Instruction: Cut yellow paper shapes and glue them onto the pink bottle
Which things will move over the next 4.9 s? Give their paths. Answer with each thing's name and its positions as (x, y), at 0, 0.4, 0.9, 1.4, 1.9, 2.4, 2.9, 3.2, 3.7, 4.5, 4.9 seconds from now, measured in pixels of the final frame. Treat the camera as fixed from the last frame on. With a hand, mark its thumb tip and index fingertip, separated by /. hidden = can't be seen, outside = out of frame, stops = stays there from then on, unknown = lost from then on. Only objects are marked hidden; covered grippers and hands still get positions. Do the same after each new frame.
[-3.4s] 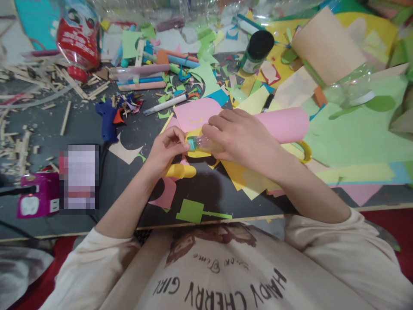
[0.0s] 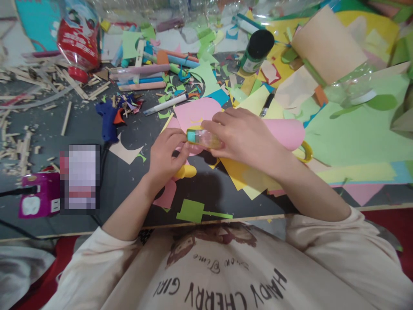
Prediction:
plastic bottle wrapped in pink paper: (248, 136) (248, 136) (247, 137) (240, 144) (246, 140) (248, 144) (247, 144) (245, 144) (242, 142) (243, 141) (249, 131)
yellow paper strip: (191, 139) (190, 139) (190, 140) (184, 143) (186, 138) (190, 151) (190, 151) (186, 150) (182, 138) (183, 142) (192, 140)
left hand: (191, 145)/(189, 147) (187, 143)/(189, 147) (187, 143)/(186, 140) (179, 144)/(181, 148) (183, 143)/(178, 143) (187, 140)/(177, 154) (183, 145)/(179, 153) (183, 138)/(178, 150) (184, 130)/(181, 135) (183, 129)/(180, 140) (193, 136)/(188, 136)
right hand: (212, 143)/(202, 130) (211, 143)/(203, 131) (207, 144)/(203, 130) (204, 149)/(199, 132) (206, 143)/(201, 129) (209, 145)/(199, 139) (209, 144)/(198, 140) (208, 148)/(199, 140) (203, 148)/(196, 133) (205, 151)/(198, 136) (212, 141)/(203, 125)

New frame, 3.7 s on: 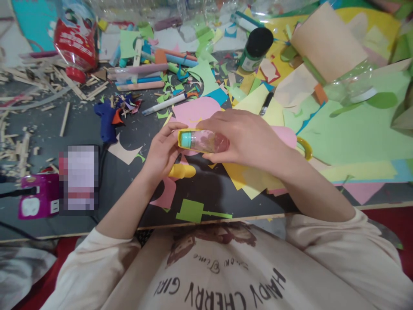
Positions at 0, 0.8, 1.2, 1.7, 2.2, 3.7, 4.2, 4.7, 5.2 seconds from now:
plastic bottle wrapped in pink paper: (241, 141) (242, 141) (248, 130) (252, 126) (275, 72) stops
yellow paper strip: (181, 138) (181, 142) (191, 140) (197, 144) (199, 141) (208, 154) stops
black pen: (265, 105) (265, 105) (265, 105) (265, 105) (265, 105) (246, 146) (239, 154) (237, 154) (237, 152)
left hand: (183, 130)/(180, 135) (181, 129)/(179, 140) (191, 135)/(187, 136) (191, 146)/(186, 130) (190, 146)/(197, 136) (208, 165)/(203, 146) stops
right hand: (202, 148)/(195, 132) (204, 151)/(196, 136) (211, 141)/(202, 125) (211, 139)/(203, 112) (254, 80)/(245, 79) (212, 142)/(220, 144) (211, 151)/(215, 157) stops

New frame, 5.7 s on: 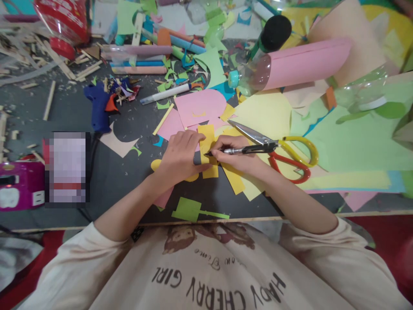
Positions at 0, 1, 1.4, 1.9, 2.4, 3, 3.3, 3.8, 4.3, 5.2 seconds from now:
black pen: (243, 151) (243, 150) (249, 147) (250, 147) (250, 146) (256, 145) (256, 147) (247, 154) (252, 152) (252, 151)
right hand: (213, 154)/(216, 159) (213, 147)/(216, 152) (219, 144)/(223, 149) (220, 144)/(225, 150) (220, 144)/(226, 150) (225, 145)/(229, 149) (225, 148)/(231, 152) (217, 156)/(222, 162) (221, 154)/(224, 158) (223, 153)/(227, 158)

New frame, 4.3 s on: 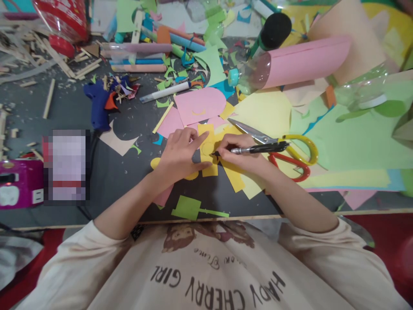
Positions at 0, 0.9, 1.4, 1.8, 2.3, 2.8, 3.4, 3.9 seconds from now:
black pen: (252, 150) (251, 149) (255, 145) (256, 143) (248, 153) (244, 155) (244, 154) (240, 155)
right hand: (221, 152)/(224, 157) (223, 151)/(227, 156) (223, 148)/(230, 152) (223, 142)/(229, 147) (213, 148)/(213, 147) (212, 152)/(218, 156) (213, 152)/(217, 155) (211, 155)/(216, 158)

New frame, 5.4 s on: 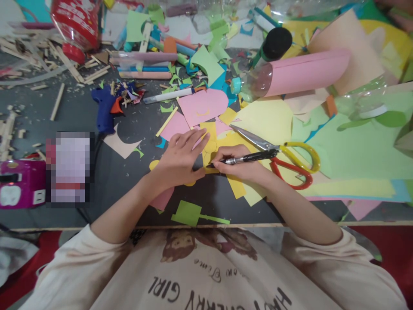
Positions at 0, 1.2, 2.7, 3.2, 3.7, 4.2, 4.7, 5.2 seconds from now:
black pen: (244, 159) (250, 153) (258, 148) (255, 150) (257, 151) (261, 150) (259, 151) (258, 152)
left hand: (202, 167)/(209, 138) (208, 166)/(208, 137) (210, 167)/(207, 138) (211, 168)/(208, 137) (212, 167)/(208, 136) (207, 160)/(209, 135) (211, 163)/(210, 137) (210, 164)/(210, 136)
right hand: (214, 167)/(219, 170) (220, 164)/(222, 167) (222, 151)/(223, 153) (221, 152)/(224, 155) (221, 153)/(225, 157) (223, 149)/(228, 154) (222, 152)/(225, 157) (223, 153)/(226, 158)

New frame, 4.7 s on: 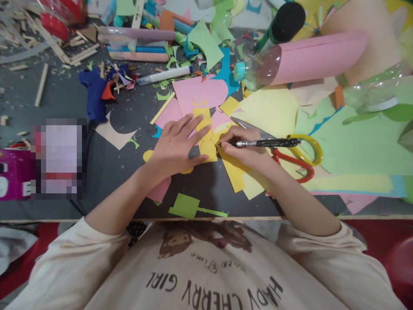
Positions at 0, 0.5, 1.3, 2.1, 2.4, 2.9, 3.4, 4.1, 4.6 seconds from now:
yellow paper strip: (205, 136) (205, 136) (205, 136) (205, 136) (205, 135) (208, 141) (211, 152) (212, 160) (213, 161)
black pen: (261, 144) (260, 145) (259, 146) (258, 146) (256, 147) (268, 130) (267, 133) (258, 142) (251, 142)
left hand: (209, 156)/(210, 128) (209, 157)/(210, 128) (208, 156)/(209, 128) (208, 156)/(208, 127) (206, 155)/(210, 127) (206, 153)/(212, 134) (201, 166)/(215, 152) (204, 174)/(216, 161) (204, 177)/(216, 162)
right hand: (221, 145)/(224, 149) (223, 146)/(226, 150) (223, 154)/(228, 157) (224, 159)/(227, 162) (221, 160)/(224, 164) (227, 127)/(233, 131) (225, 123)/(227, 127) (219, 136)/(219, 141) (216, 142)/(226, 152)

